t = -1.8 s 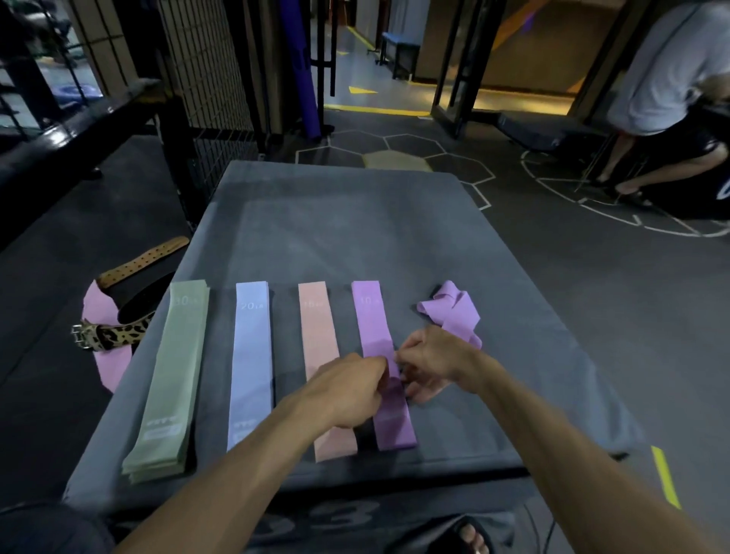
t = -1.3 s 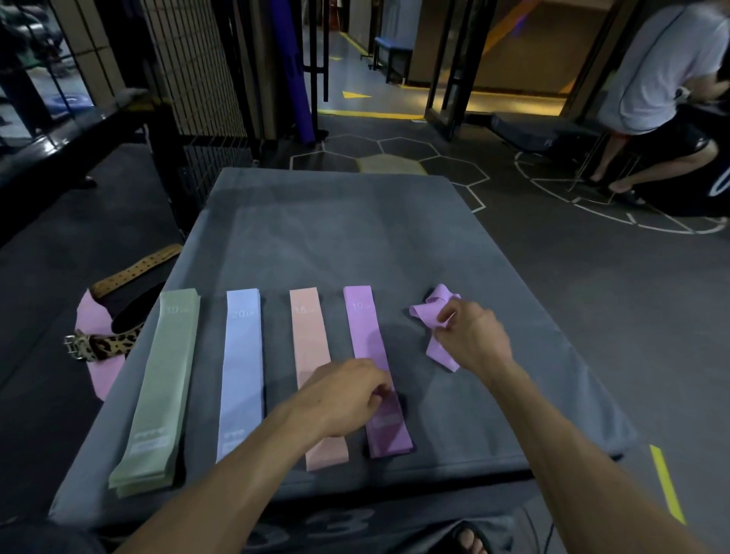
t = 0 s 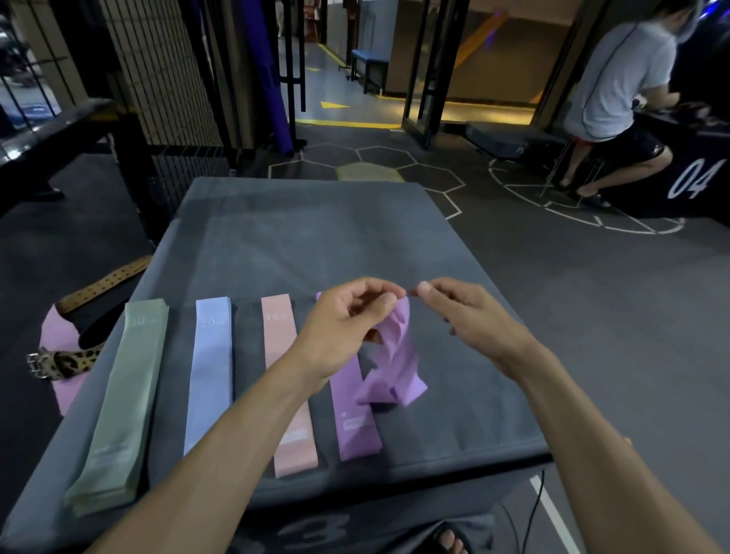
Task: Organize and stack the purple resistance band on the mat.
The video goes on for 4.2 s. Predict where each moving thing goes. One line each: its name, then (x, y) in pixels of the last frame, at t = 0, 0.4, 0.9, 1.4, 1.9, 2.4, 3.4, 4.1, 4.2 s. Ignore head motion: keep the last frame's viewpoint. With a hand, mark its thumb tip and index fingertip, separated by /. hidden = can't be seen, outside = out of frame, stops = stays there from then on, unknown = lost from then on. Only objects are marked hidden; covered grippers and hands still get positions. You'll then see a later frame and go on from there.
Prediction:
purple resistance band: (395, 354) (382, 318) (355, 304) (429, 340) (389, 364) (431, 325) (421, 318) (416, 345) (413, 348)
left hand: (390, 300)/(403, 297) (318, 242)/(323, 222) (272, 257)/(280, 244) (419, 329)/(411, 307) (383, 293)/(397, 304) (412, 348)/(406, 296) (403, 299)/(405, 336) (421, 306)/(424, 280) (418, 305)/(422, 285)
right hand: (423, 282)/(412, 296) (384, 333)/(389, 346) (421, 319)/(409, 317) (425, 276)/(419, 286) (401, 305)/(397, 320) (439, 289)/(432, 289) (440, 294)/(438, 306) (438, 281)/(431, 282) (435, 281)/(427, 286)

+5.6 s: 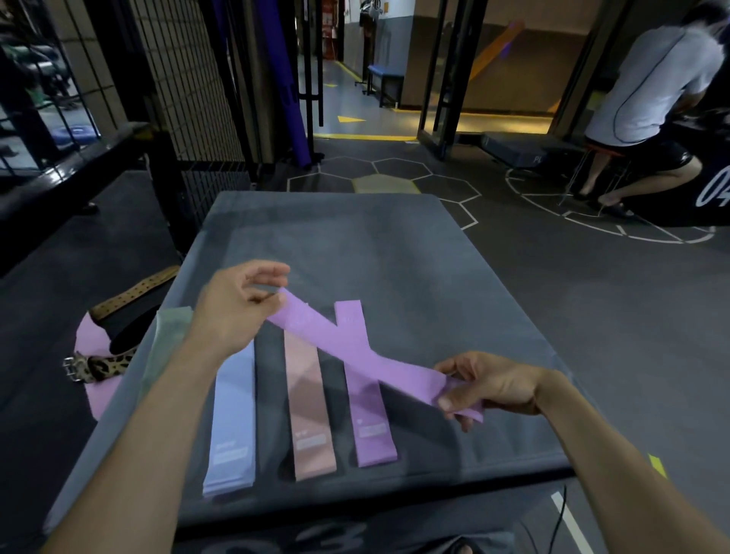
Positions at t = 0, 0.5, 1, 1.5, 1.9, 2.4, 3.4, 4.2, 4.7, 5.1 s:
purple resistance band: (371, 360) (351, 346) (378, 373) (410, 316) (407, 318) (368, 358) (363, 372) (359, 374) stops
left hand: (280, 298)/(287, 272) (269, 289)/(264, 270) (379, 316)/(383, 298) (411, 371)/(401, 325) (382, 404)/(374, 410) (368, 411)/(357, 404) (366, 420)/(363, 409) (366, 430)/(367, 428) (363, 427)/(364, 426) (372, 428)/(367, 436)
right hand: (437, 410)/(425, 400) (429, 392)/(430, 411) (405, 346)/(399, 326) (414, 259)/(417, 256) (419, 234)/(419, 232) (370, 290)/(370, 291) (353, 304)/(357, 299) (392, 429)/(402, 406) (391, 434)/(395, 411) (388, 424)/(395, 410)

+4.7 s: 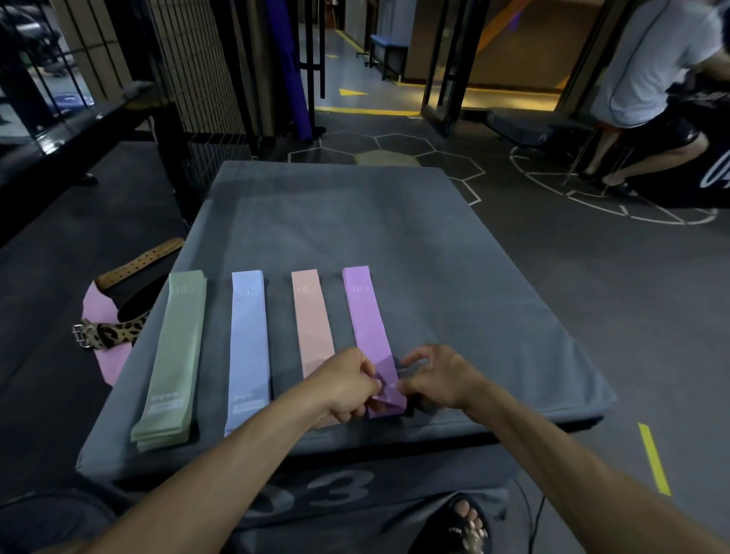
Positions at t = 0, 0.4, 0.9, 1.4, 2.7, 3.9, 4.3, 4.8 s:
purple resistance band: (372, 337) (369, 333) (377, 344) (378, 345) (372, 315) (396, 340) (407, 375) (410, 368)
left hand: (375, 381)/(376, 379) (383, 381)/(379, 388) (356, 338)/(368, 323) (353, 335)/(375, 320) (376, 351)/(390, 346) (369, 382)/(405, 368) (367, 359)/(428, 360) (367, 346)/(424, 350)
right hand: (400, 389)/(403, 369) (397, 381)/(404, 368) (360, 269)/(355, 262) (353, 271)/(351, 268) (365, 246)/(367, 242) (434, 407)/(433, 398) (448, 427)/(443, 418) (455, 419)/(448, 411)

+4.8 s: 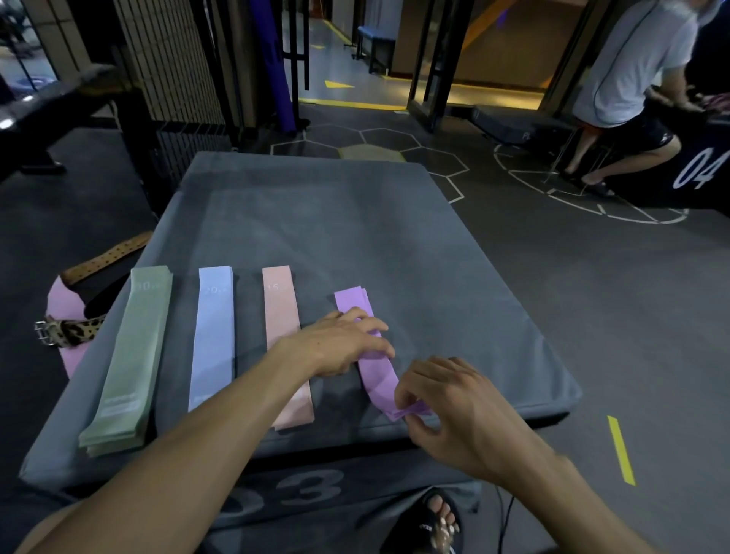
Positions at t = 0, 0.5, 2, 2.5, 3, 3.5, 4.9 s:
purple resistance band: (376, 368) (376, 362) (381, 375) (355, 328) (354, 320) stops
left hand: (336, 345)/(394, 349) (342, 293)/(352, 283) (388, 353)/(391, 346) (356, 362)/(374, 371) (342, 336)/(346, 337) (351, 333)/(348, 332) (348, 340)/(349, 336)
right hand: (417, 420)/(409, 412) (410, 433)/(404, 426) (408, 440)/(404, 429) (395, 378)/(388, 372) (347, 288)/(347, 281) (351, 297)/(351, 287) (351, 296)/(350, 290)

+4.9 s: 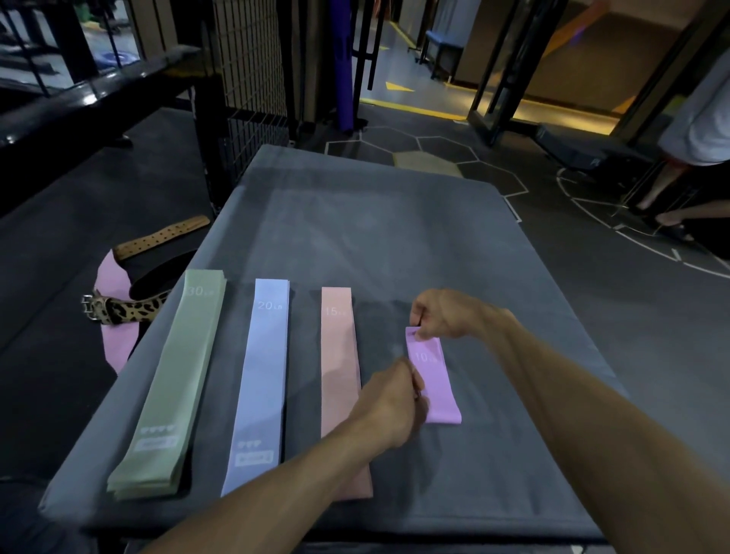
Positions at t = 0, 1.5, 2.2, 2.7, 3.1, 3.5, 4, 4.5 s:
purple resistance band: (433, 375) (466, 375) (441, 370) (444, 380) (437, 380) (424, 373) stops
stack of pink resistance bands: (340, 379) (340, 379) (340, 379) (340, 379) (340, 379) (340, 379) (345, 398) (343, 397)
left hand: (417, 397)/(419, 392) (436, 390)/(431, 387) (445, 402)/(440, 385) (424, 408)/(434, 391) (386, 378)/(393, 369) (334, 374)/(346, 367) (326, 369)/(342, 358) (320, 377)/(336, 369)
right hand: (417, 335)/(415, 327) (453, 328)/(450, 322) (426, 327)/(419, 319) (426, 324)/(423, 321) (437, 333)/(427, 327) (390, 302)/(388, 298) (340, 293)/(330, 286) (332, 295)/(337, 287)

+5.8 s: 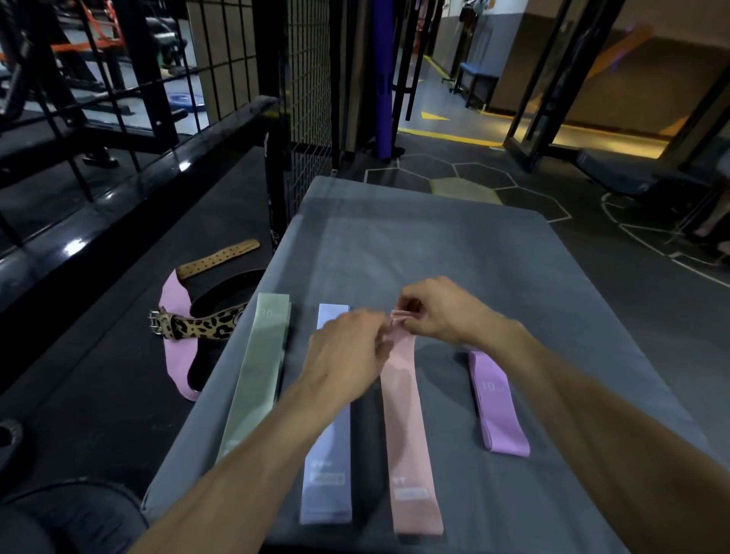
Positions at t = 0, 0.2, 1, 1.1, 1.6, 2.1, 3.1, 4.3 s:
stack of pink resistance bands: (405, 423) (404, 420) (406, 420) (406, 421) (404, 421) (409, 418) (431, 262) (450, 451)
left hand: (389, 336)/(387, 330) (391, 320)/(386, 305) (387, 328)/(385, 321) (390, 327)/(386, 321) (394, 320)/(385, 313) (388, 321)/(386, 330) (353, 314)/(349, 318) (405, 446)/(460, 430)
right hand: (406, 323)/(403, 316) (400, 326)/(399, 318) (400, 314)/(396, 319) (403, 312)/(399, 318) (396, 323)/(394, 323) (410, 308)/(404, 306) (472, 253)/(459, 245) (512, 536)/(498, 528)

